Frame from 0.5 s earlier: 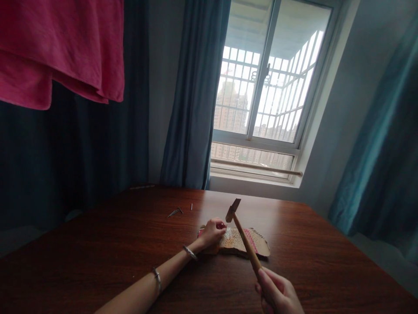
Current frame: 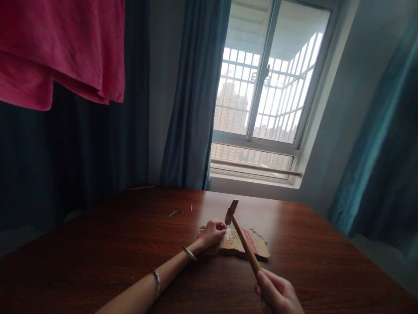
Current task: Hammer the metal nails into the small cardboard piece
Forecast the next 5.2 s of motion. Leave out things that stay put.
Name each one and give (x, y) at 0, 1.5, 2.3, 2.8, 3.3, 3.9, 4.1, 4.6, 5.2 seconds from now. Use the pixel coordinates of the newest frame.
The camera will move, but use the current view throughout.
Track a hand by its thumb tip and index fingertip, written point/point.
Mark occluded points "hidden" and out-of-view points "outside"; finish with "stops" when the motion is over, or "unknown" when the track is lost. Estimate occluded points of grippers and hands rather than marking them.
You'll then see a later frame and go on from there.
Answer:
wooden-handled hammer: (246, 244) hidden hidden (295, 266) stops
thin metal nail: (172, 214) (172, 214) (172, 214) (172, 214) (172, 214) (172, 214) (172, 214) (171, 215) (220, 208)
left hand: (225, 230)/(226, 230) (225, 230)/(226, 230) (225, 229)/(226, 230) (225, 230)/(226, 230) (224, 231)/(227, 218) (170, 212)/(169, 212) (171, 216)/(165, 217) (171, 217)/(165, 218) (216, 212)/(216, 213)

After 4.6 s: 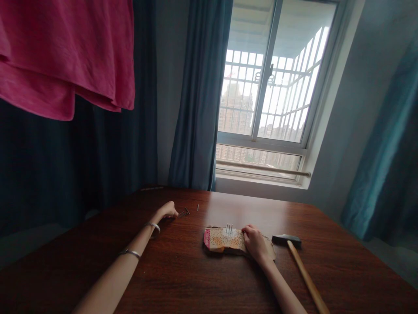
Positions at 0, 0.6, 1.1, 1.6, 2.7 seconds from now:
thin metal nail: (178, 215) (225, 208) (234, 223) (234, 227) (234, 230)
left hand: (178, 217)/(173, 218) (221, 213)/(221, 213) (232, 226)/(233, 225) (225, 225)/(230, 216) (236, 228)/(234, 226)
right hand: (246, 232)/(241, 233) (239, 223)/(235, 219) (238, 223)/(235, 222) (235, 226)/(233, 224) (235, 231)/(233, 231)

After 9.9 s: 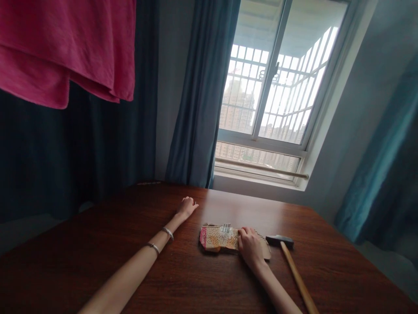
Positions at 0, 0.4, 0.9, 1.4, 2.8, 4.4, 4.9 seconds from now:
wooden-handled hammer: (294, 268) (294, 268) (294, 268) (294, 268) (294, 268) (294, 268) (289, 260)
thin metal nail: (195, 203) (196, 204) (197, 205) (238, 217) (232, 230) stops
left hand: (198, 205)/(195, 207) (194, 205)/(194, 208) (197, 205)/(197, 207) (235, 220)/(234, 220) (231, 229)/(230, 228) stops
right hand: (242, 235)/(239, 235) (242, 237)/(238, 233) (242, 236)/(238, 233) (241, 226)/(238, 222) (236, 229)/(233, 229) (248, 230)/(246, 222) unknown

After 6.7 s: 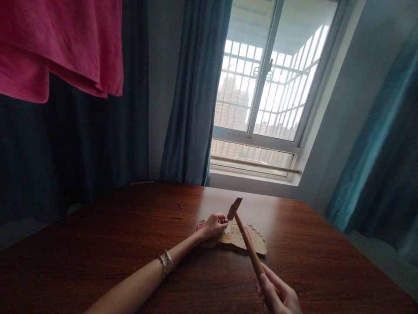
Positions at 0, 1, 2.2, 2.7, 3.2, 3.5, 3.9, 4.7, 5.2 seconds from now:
wooden-handled hammer: (247, 242) (247, 242) hidden hidden hidden (285, 259) stops
thin metal nail: (178, 208) (178, 208) (178, 208) (178, 208) (178, 208) (178, 207) (177, 207) (212, 198) (231, 217)
left hand: (228, 224)/(228, 224) (227, 225)/(228, 226) (227, 225)/(228, 225) (228, 225)/(228, 222) (227, 215)/(228, 211) (205, 199)/(204, 201) (175, 212)/(175, 210) (210, 202)/(210, 204) (231, 220)/(230, 220)

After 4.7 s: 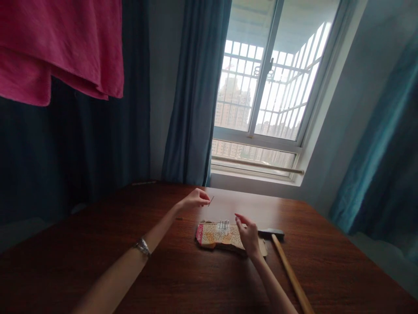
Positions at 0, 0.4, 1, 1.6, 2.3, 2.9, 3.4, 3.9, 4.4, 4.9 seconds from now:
wooden-handled hammer: (285, 261) (285, 261) (285, 261) (285, 261) (285, 261) (285, 261) (274, 256) (262, 250) (248, 243) (246, 242)
thin metal nail: (212, 199) (231, 218) (233, 222) (230, 225) stops
left hand: (209, 203)/(209, 204) (230, 221)/(230, 221) (227, 214)/(229, 212) (229, 227)/(232, 219) (230, 225)/(228, 227) (228, 226)/(228, 226) stops
right hand: (239, 218)/(235, 214) (235, 218)/(232, 216) (235, 219)/(233, 218) (232, 222)/(229, 222) (230, 223)/(229, 223) (282, 242)/(282, 236) unknown

